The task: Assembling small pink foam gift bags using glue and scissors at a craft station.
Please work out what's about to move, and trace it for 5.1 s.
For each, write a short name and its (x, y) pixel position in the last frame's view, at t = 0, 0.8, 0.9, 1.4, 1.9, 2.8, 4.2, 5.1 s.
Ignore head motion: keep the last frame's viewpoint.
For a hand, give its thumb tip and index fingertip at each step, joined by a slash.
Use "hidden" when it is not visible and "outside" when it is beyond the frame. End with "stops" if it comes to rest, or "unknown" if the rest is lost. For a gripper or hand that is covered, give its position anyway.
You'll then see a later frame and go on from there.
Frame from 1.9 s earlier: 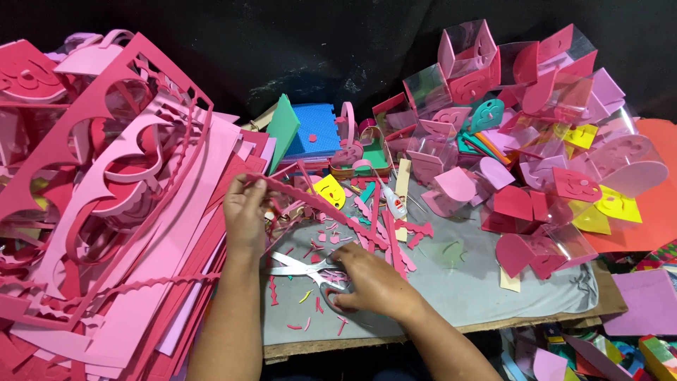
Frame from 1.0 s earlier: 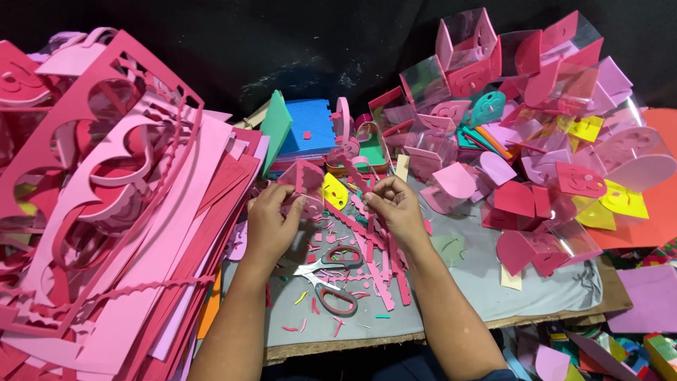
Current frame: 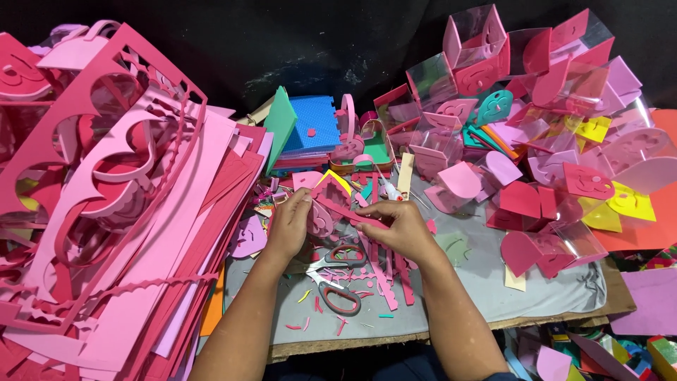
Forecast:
dark pink scalloped foam strip: (344, 212) (345, 215) (345, 216) (330, 204) (336, 200) (329, 183) (330, 179) (363, 187)
left hand: (310, 198)/(323, 204) (312, 198)/(322, 206) (318, 197)/(325, 206) (310, 192)/(317, 192) (313, 200)/(324, 198) (300, 195)/(320, 187) (300, 195)/(318, 182) (295, 195)/(312, 186)
right hand: (359, 226)/(354, 211) (353, 226)/(351, 214) (351, 228)/(349, 215) (342, 222)/(340, 211) (352, 207)/(356, 206) (341, 211)/(348, 208) (342, 215)/(350, 197) (363, 200)/(365, 179)

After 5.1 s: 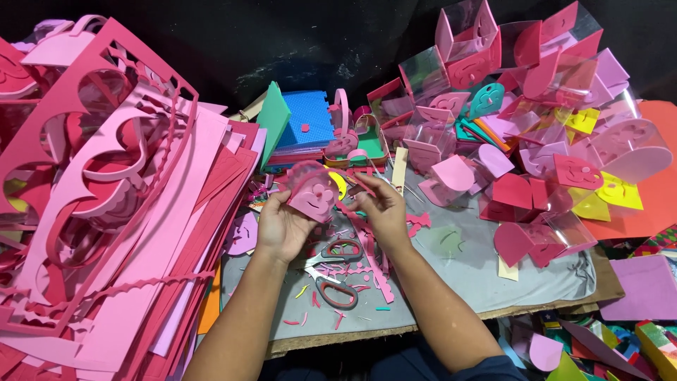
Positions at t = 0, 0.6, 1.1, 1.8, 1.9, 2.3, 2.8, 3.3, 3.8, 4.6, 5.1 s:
dark pink scalloped foam strip: (357, 182) (341, 231) (345, 227) (333, 207) (334, 214) (336, 218) (342, 222) stops
small pink foam and clear plastic gift bag: (312, 193) (293, 194) stops
small white glue bottle: (386, 185) (386, 185) (386, 185) (396, 178) (394, 172) (410, 169) (428, 169) (426, 172) (426, 174) (429, 176) (426, 180)
left hand: (289, 191)/(305, 182) (309, 204)/(309, 205) (343, 235)/(344, 216) (332, 211)/(333, 196) (332, 211)/(340, 199) (331, 214)/(338, 193) (337, 218)/(346, 196) stops
right hand: (356, 195)/(358, 174) (358, 210)/(361, 204) (388, 180)/(382, 172) (390, 189)/(391, 173) (391, 180)/(393, 163) (412, 171)/(414, 158) (431, 169)/(429, 163) (428, 170)/(427, 167) (426, 172)/(426, 165) (426, 174)/(428, 167) (421, 177)/(424, 170)

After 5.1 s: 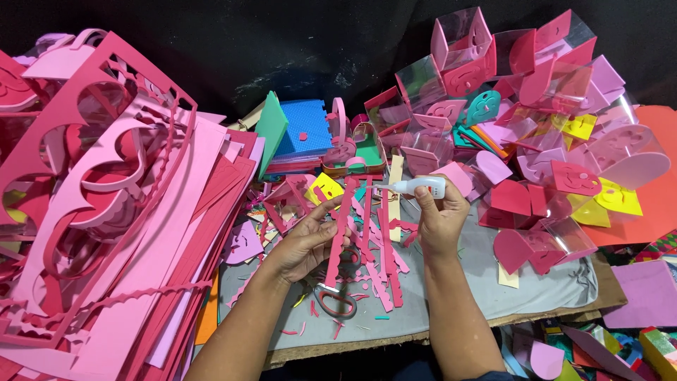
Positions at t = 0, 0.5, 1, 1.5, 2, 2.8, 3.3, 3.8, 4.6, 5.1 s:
small white glue bottle: (421, 187) (424, 185) (429, 186) (427, 187) (425, 189) (421, 193) (426, 190) (424, 194) (420, 197) (414, 204)
right hand: (418, 184)/(420, 177) (420, 182)/(422, 177) (425, 183)/(427, 177) (423, 184)/(427, 177) (422, 186)/(424, 180) (419, 191)/(420, 187) (424, 186)/(425, 183) (424, 191)/(425, 185) (418, 195)/(417, 189) (410, 202)/(409, 196)

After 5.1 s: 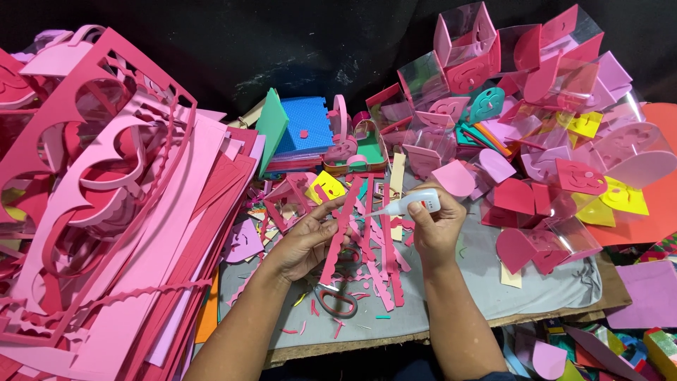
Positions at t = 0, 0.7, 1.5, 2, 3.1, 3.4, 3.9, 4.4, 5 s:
small white glue bottle: (416, 203) (410, 213) (402, 224) (395, 231) (401, 224) (402, 219) (405, 216) (402, 224) (391, 235)
right hand: (412, 202)/(410, 195) (405, 215)/(402, 207) (396, 227)/(392, 219) (388, 238)/(384, 229) (396, 229)/(391, 220) (394, 223)/(391, 216) (398, 218)/(395, 210) (398, 227)/(392, 219) (383, 240)/(379, 232)

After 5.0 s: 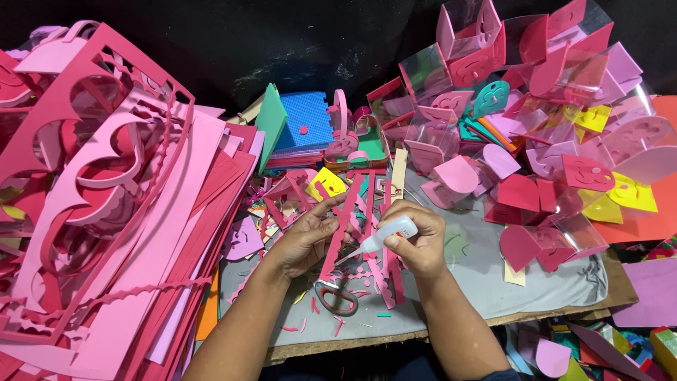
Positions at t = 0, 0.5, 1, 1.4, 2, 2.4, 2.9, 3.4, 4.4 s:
dark pink scalloped foam strip: (341, 228) (341, 227) (341, 227) (341, 227) (340, 227) (341, 226) (339, 227) (320, 210) (349, 201)
small white glue bottle: (391, 233) (396, 227) (402, 218) (404, 217) (408, 216) (394, 230) (410, 208) (389, 183) (377, 197)
left hand: (337, 222)/(345, 199) (337, 221)/(346, 198) (336, 221)/(345, 197) (336, 221)/(345, 198) (336, 221)/(345, 197) (338, 220)/(346, 197) (334, 221)/(342, 198) (315, 210)/(327, 197) (336, 219)/(341, 200)
right hand: (383, 239)/(380, 230) (390, 232)/(386, 224) (396, 220)/(393, 213) (399, 220)/(396, 211) (404, 218)/(399, 210) (390, 233)/(385, 225) (407, 210)/(403, 201) (388, 181)/(399, 180) (365, 213)/(365, 219)

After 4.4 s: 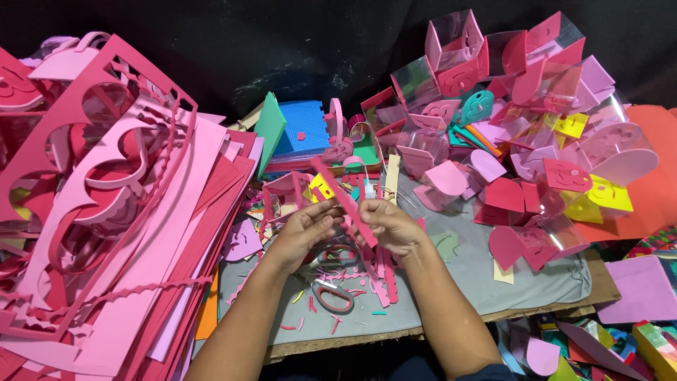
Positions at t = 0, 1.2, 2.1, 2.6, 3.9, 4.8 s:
dark pink scalloped foam strip: (345, 202) (375, 179) (357, 227) (347, 263) (342, 272) (345, 269)
small pink foam and clear plastic gift bag: (286, 198) (325, 200) (320, 231) stops
left hand: (334, 218)/(338, 202) (304, 204)/(310, 194) (309, 208)/(315, 213) (318, 215)/(321, 220) (315, 213)/(319, 221) (320, 215)/(321, 222)
right hand: (360, 214)/(361, 219) (372, 200)/(371, 192) (366, 211)/(361, 206) (349, 237)/(338, 239) (340, 248)/(329, 252) (342, 245)/(332, 248)

